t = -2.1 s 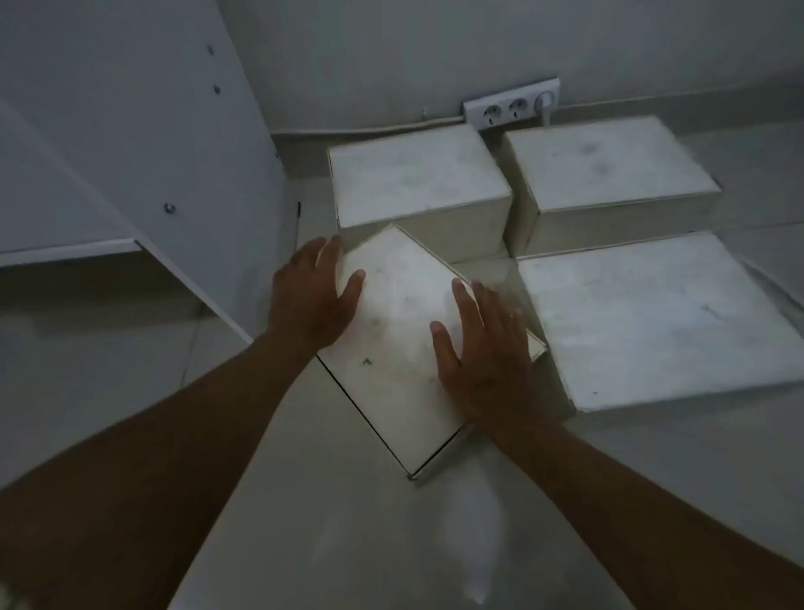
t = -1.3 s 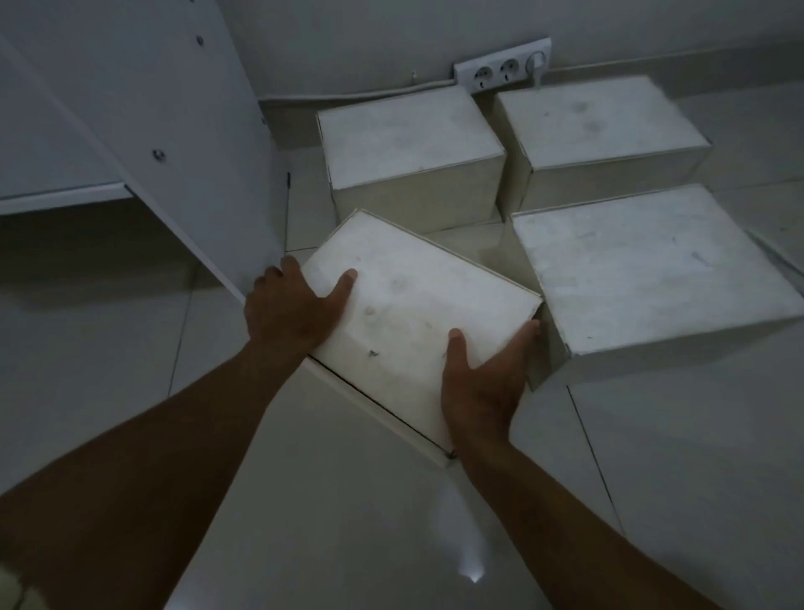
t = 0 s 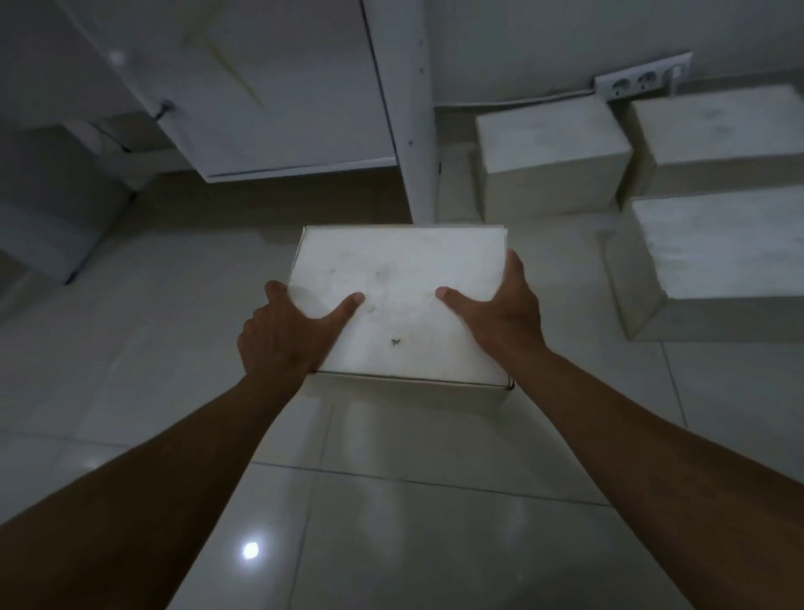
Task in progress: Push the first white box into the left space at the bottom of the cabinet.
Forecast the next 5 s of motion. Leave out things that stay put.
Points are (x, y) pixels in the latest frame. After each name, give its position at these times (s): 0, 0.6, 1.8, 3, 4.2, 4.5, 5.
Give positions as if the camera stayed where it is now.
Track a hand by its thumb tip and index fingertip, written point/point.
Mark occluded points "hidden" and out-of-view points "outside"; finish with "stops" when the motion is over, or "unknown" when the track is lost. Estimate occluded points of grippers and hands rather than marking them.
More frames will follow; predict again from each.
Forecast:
white cardboard box with small dark mark: (402, 306) (306, 318) (313, 320) (338, 288) (362, 210) (365, 204) (380, 247)
left hand: (359, 297)/(284, 292) (260, 313)/(222, 310) (274, 362)/(289, 302) (316, 354)/(326, 286) (354, 252)/(347, 210) (356, 246)/(351, 203) (368, 239)/(366, 213)
right hand: (437, 284)/(499, 247) (320, 304)/(374, 270) (324, 294)/(354, 264) (329, 353)/(341, 294) (379, 247)/(379, 216) (385, 246)/(379, 209) (387, 251)/(393, 218)

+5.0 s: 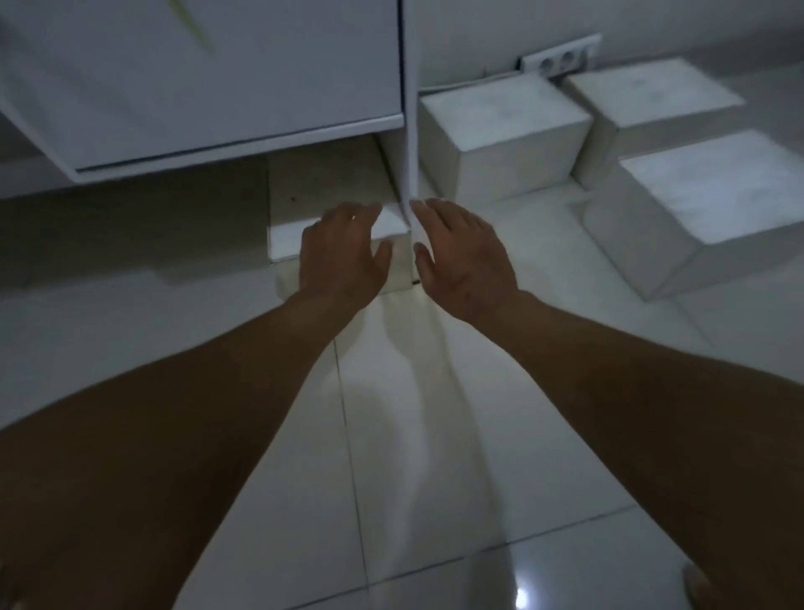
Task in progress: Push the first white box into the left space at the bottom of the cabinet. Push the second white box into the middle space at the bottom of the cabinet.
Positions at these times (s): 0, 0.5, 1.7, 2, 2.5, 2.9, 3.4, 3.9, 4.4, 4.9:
white cardboard box with glossy tape: (701, 208) (701, 208) (701, 208) (723, 205) (688, 214) (681, 213) (685, 168) (721, 157) (602, 215) (335, 305)
left hand: (390, 236)/(376, 201) (528, 175)/(510, 142) outside/(774, 74) (762, 139)/(721, 123) (741, 173)/(652, 162) (742, 178)/(647, 165) (755, 142)/(659, 97) outside/(706, 53) (755, 223)/(545, 131) (289, 358)/(85, 284)
right hand: (424, 246)/(421, 201) (610, 165)/(619, 117) outside outside (781, 154)/(793, 139) (778, 152)/(797, 134) outside outside outside (427, 261)/(482, 187)

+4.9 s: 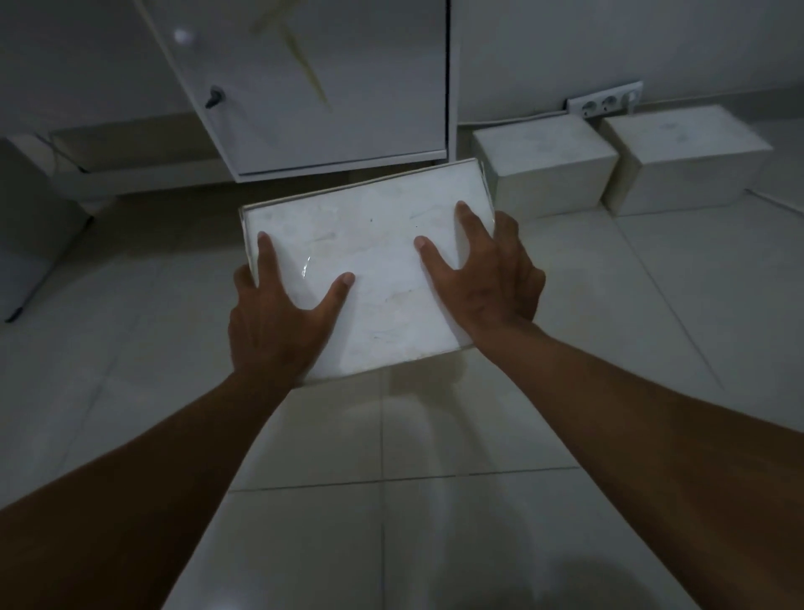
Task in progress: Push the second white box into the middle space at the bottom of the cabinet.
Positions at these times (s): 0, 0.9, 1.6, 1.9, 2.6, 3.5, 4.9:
white cardboard box with glossy tape: (377, 270) (187, 317) (230, 337) (220, 327) (234, 307) (232, 295) (251, 217)
left hand: (349, 279)/(263, 233) (200, 314)/(151, 280) (228, 336)/(194, 313) (244, 358)/(234, 301) (225, 343)/(248, 300) (269, 296)/(251, 262) (298, 273)/(291, 231)
right hand: (426, 240)/(467, 204) (268, 288)/(310, 262) (287, 316)/(320, 296) (272, 299)/(288, 278) (301, 294)/(325, 270) (280, 336)/(312, 299) (309, 271)/(321, 237)

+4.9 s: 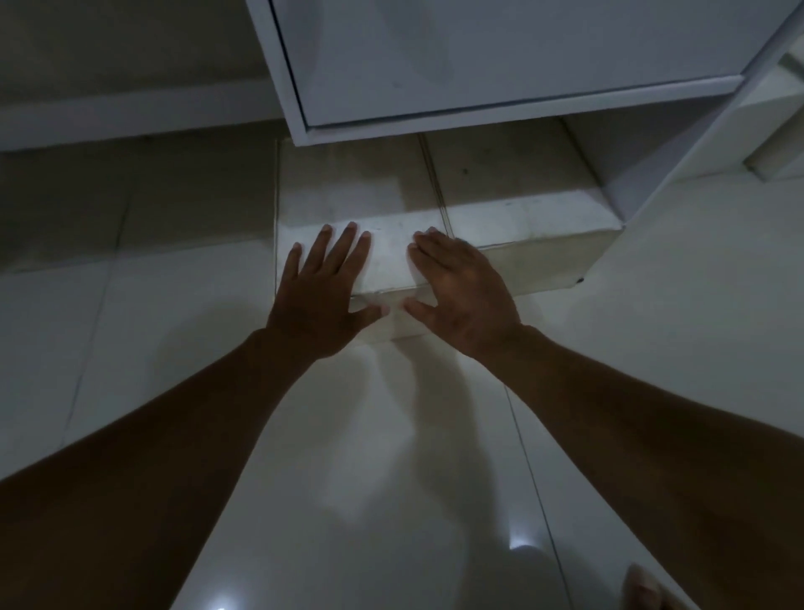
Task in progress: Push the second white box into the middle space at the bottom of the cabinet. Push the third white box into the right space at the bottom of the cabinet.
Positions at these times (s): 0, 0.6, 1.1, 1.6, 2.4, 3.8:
white cardboard box with glossy tape: (362, 233) (364, 216) (356, 215) stops
left hand: (387, 304)/(364, 228) (384, 277)/(363, 205) (404, 271)/(384, 216) (633, 156)/(640, 115) unknown
right hand: (406, 299)/(421, 239) (413, 270)/(482, 205) (428, 264)/(470, 204) (778, 154)/outside unknown

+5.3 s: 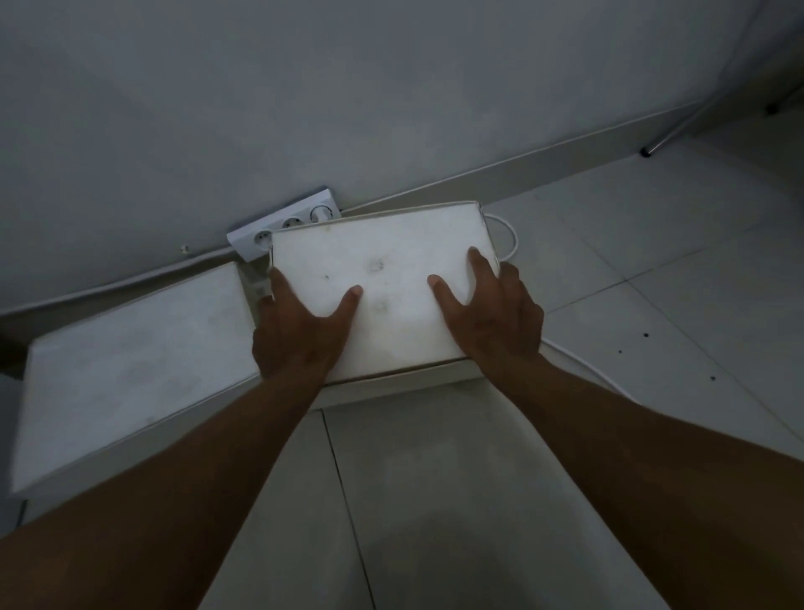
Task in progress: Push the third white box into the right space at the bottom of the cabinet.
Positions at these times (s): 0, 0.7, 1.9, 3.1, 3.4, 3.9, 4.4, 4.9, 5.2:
white cardboard box with two gray smudges: (387, 299) (284, 393) hidden hidden hidden hidden hidden hidden outside
left hand: (356, 285)/(271, 264) (155, 411)/outside unknown
right hand: (437, 277)/(478, 249) (402, 426)/(559, 330) unknown

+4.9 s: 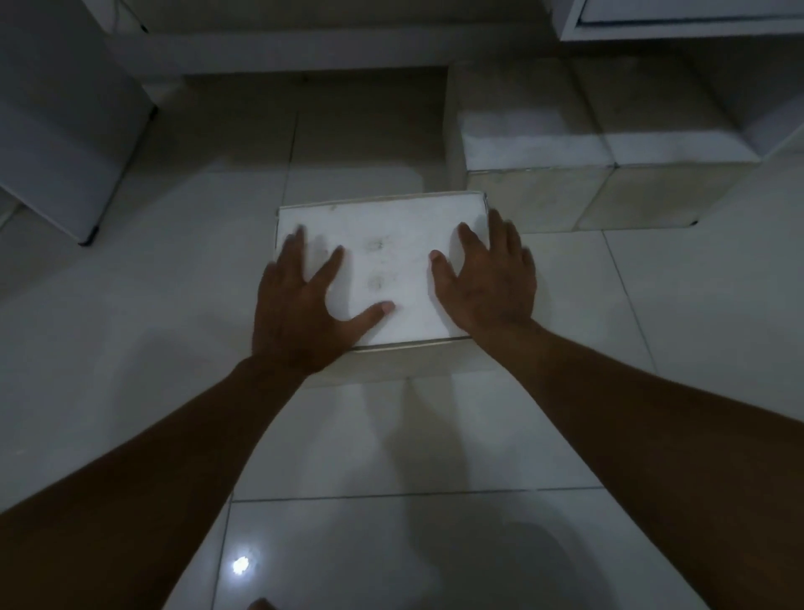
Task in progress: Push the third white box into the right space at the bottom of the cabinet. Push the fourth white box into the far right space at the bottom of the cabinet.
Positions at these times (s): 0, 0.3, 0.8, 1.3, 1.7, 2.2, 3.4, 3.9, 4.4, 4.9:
white cardboard box with two gray smudges: (383, 277) (380, 277) (382, 271) (396, 255) (411, 253) (405, 220) (394, 137) (396, 135) (387, 108) (387, 108)
left hand: (388, 306)/(336, 246) (401, 358)/(381, 273) (358, 328)/(369, 268) (382, 279)/(337, 246) (431, 339)/(410, 261) (371, 305)/(397, 238) (397, 185)/(386, 136) (402, 187)/(386, 137) (524, 141)/(524, 109) outside
right hand: (441, 252)/(467, 224) (390, 234)/(403, 197) (386, 230)/(408, 191) (422, 245)/(463, 212) (440, 317)/(451, 265) (442, 294)/(439, 245) (430, 187)/(493, 131) (432, 189)/(487, 129) (606, 133)/(621, 102) outside

